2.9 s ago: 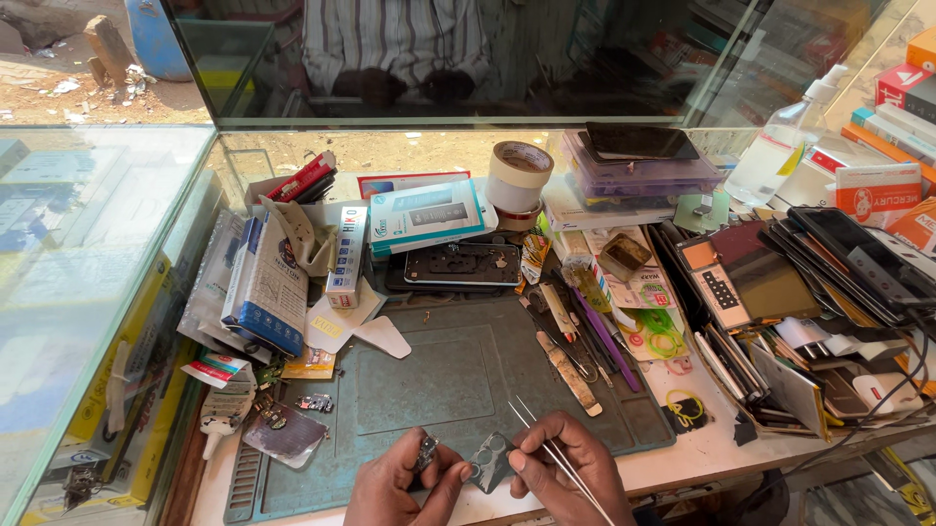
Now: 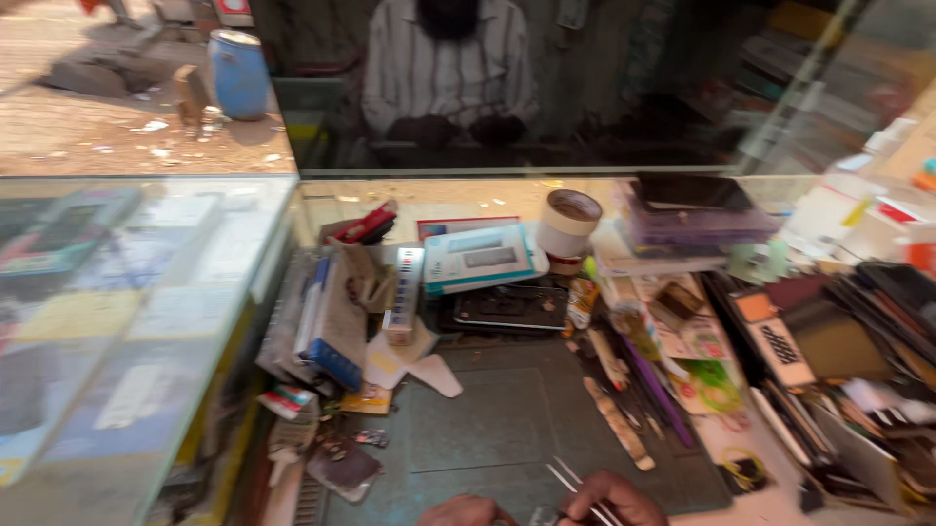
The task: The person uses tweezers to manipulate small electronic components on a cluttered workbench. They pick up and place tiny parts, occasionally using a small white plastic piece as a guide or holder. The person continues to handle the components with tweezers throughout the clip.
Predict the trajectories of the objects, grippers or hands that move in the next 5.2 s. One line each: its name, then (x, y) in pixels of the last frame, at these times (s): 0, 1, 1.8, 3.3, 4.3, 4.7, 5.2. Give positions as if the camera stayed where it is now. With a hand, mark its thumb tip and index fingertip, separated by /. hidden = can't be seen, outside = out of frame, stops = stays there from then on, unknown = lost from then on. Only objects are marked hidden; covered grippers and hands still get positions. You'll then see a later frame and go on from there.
metal tweezers: hidden (787, 524) (753, 489) (704, 513) (749, 489) (618, 494) (580, 498)
small circuit board: (502, 519) hidden outside outside (504, 517) (495, 496) (528, 501)
small dark cover piece: hidden (735, 467) (710, 449) (690, 431) stops
left hand: (511, 513)/(502, 513) outside outside outside outside (509, 517)/(491, 515) (519, 520)/(505, 519)

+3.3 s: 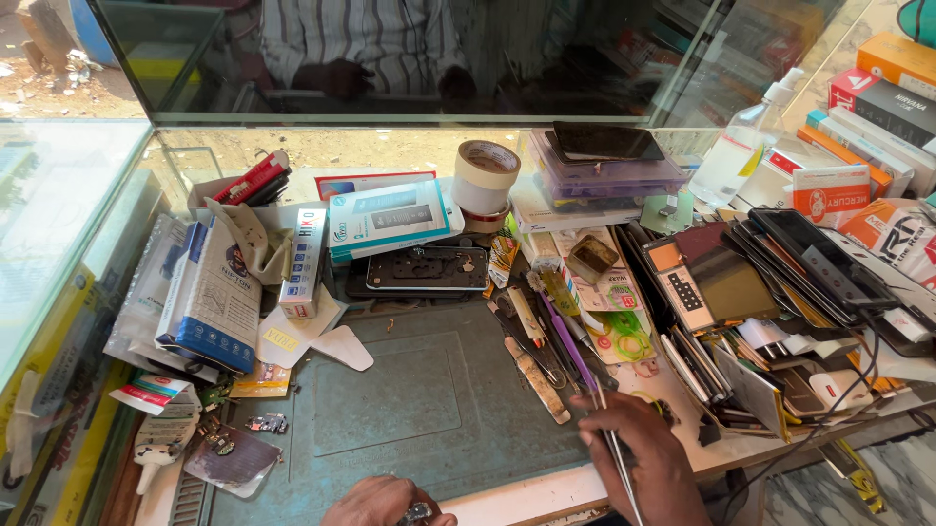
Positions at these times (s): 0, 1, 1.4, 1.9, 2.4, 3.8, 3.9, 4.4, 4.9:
metal tweezers: (616, 453) (655, 428) (533, 447) (496, 456) (497, 456) (554, 456) (551, 456) (541, 460) (542, 467)
small circuit board: (417, 513) (420, 485) (411, 464) (444, 466) (438, 467) (460, 475) (460, 473) (460, 479) (460, 482)
left hand: (451, 521)/(424, 509) (446, 497)/(409, 504) (426, 483)/(408, 484) (435, 485)/(421, 487) (434, 482)/(430, 452) (453, 491)/(453, 471) (453, 491)/(453, 471) (448, 497)/(453, 478) (447, 499)/(451, 482)
right hand: (590, 434)/(591, 419) (601, 406)/(621, 395) (510, 446)/(502, 425) (459, 467)/(452, 441) (460, 470)/(461, 456) (518, 455)/(510, 451) (517, 457)/(510, 455) (508, 466)/(506, 467) (508, 468)/(507, 468)

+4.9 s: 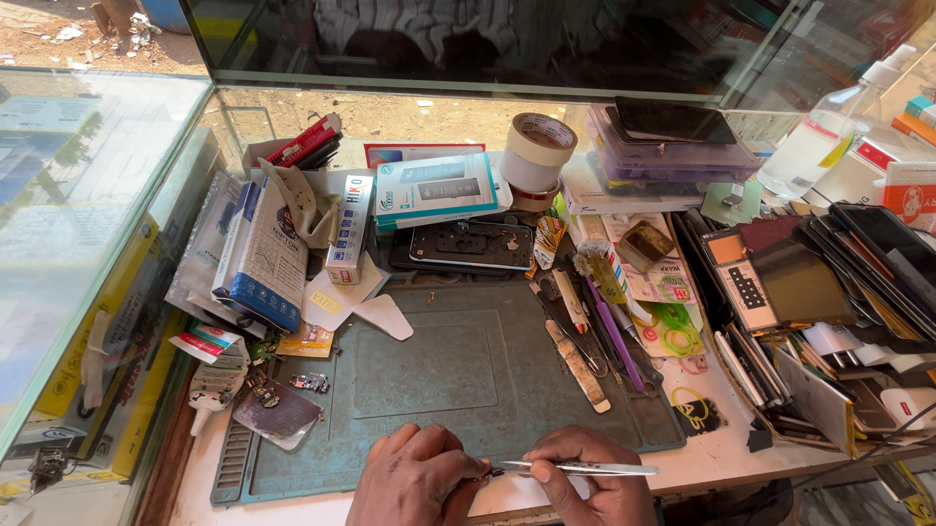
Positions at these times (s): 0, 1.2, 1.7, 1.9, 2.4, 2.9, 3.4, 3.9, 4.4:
metal tweezers: (576, 468) (585, 466) (606, 491) (597, 489) (603, 491) (594, 492) (610, 474) (603, 495) (604, 508)
small circuit board: (488, 472) (488, 470) (465, 464) (469, 469) (473, 483) (477, 498) (482, 514) (487, 500) (487, 500)
left hand: (475, 488)/(480, 471) (476, 489)/(480, 469) (463, 481)/(463, 464) (470, 481)/(471, 461) outside outside (471, 514)/(475, 509) (486, 506)/(477, 497) (479, 511)/(477, 496)
right hand: (540, 465)/(538, 464) (545, 465)/(543, 465) (564, 489)/(566, 473) (561, 484)/(569, 464) (567, 487)/(568, 480) (565, 486)/(565, 483) (583, 470)/(580, 464) (568, 493)/(567, 481) (549, 495)/(554, 484)

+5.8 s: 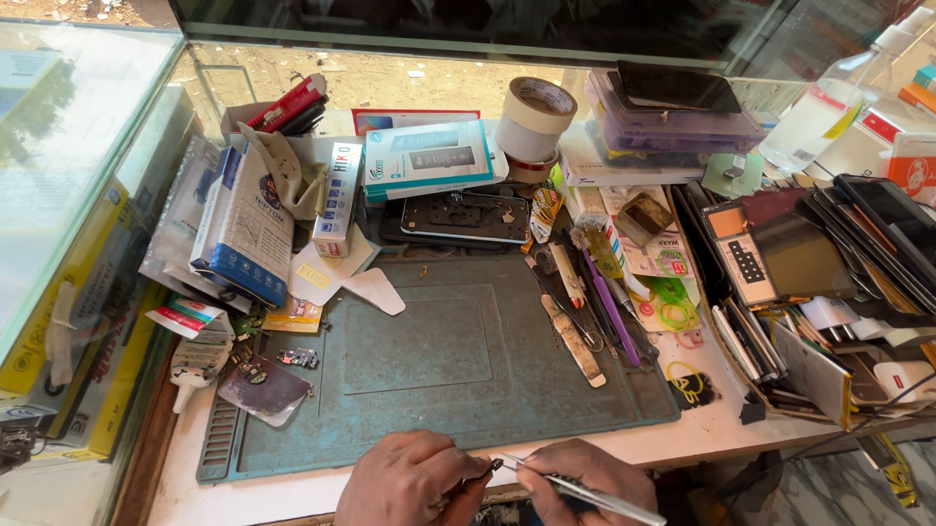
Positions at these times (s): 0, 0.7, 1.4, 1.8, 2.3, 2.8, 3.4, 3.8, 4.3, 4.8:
metal tweezers: (582, 491) (585, 443) (592, 448) (587, 454) (574, 466) (589, 464) (477, 491) (619, 489) (602, 497) (595, 478)
small circuit board: (488, 468) (486, 465) (486, 474) (490, 486) (488, 506) (473, 506) (475, 497) (476, 490) (484, 489) (491, 473)
left hand: (479, 486)/(474, 471) (482, 476)/(476, 460) (483, 482)/(478, 468) (489, 497)/(482, 482) (494, 512)/(484, 494) (488, 520)/(486, 499) (473, 500)/(472, 488) (485, 502)/(483, 482) (481, 498)/(483, 482) (484, 488)/(481, 474)
right hand: (533, 469)/(541, 461) (561, 439)/(560, 439) (571, 444)/(562, 443) (563, 450)/(556, 446) (546, 461)/(544, 456) (555, 464)/(557, 451) (517, 516)/(510, 491) (580, 487)/(577, 462) (566, 486)/(563, 466) (544, 465)/(549, 461)

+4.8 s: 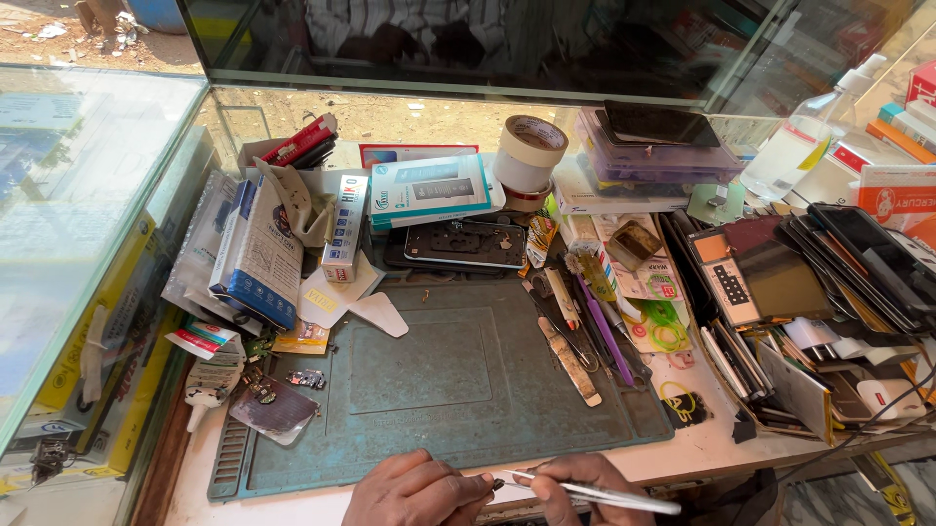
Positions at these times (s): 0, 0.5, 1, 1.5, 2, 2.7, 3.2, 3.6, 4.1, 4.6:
metal tweezers: (592, 492) (581, 462) (595, 485) (593, 489) (583, 477) (589, 475) stops
left hand: (485, 500)/(482, 486) (479, 487)/(480, 466) (485, 498)/(478, 484) (480, 498)/(478, 487) (478, 497)/(480, 485) (481, 498)/(481, 483) (471, 495)/(482, 473) (474, 494)/(479, 476) (474, 491)/(481, 473) (478, 482)/(485, 467)
right hand: (543, 479)/(548, 476) (567, 455)/(558, 443) (567, 477)/(562, 472) (566, 478)/(563, 471) (551, 474)/(549, 471) (564, 467)/(556, 468) (555, 474)/(550, 464) (564, 467)/(557, 458) stops

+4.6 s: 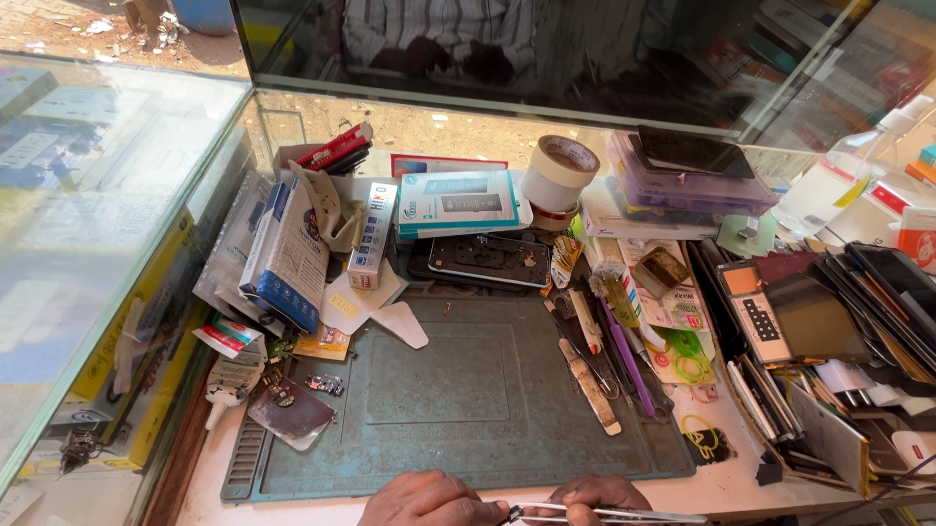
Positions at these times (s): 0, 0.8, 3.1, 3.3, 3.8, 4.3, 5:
metal tweezers: (608, 514) (602, 518) (608, 482) (614, 488) (610, 492) (607, 495) (603, 493)
left hand: (490, 525)/(498, 509) outside/(487, 514) (465, 508)/(477, 503) (468, 504)/(478, 498) (456, 494)/(467, 491) (482, 481)/(485, 468) (480, 506)/(471, 507)
right hand: (579, 514)/(572, 500) (561, 511)/(562, 501) (579, 494)/(563, 483) (578, 496)/(565, 483) unknown

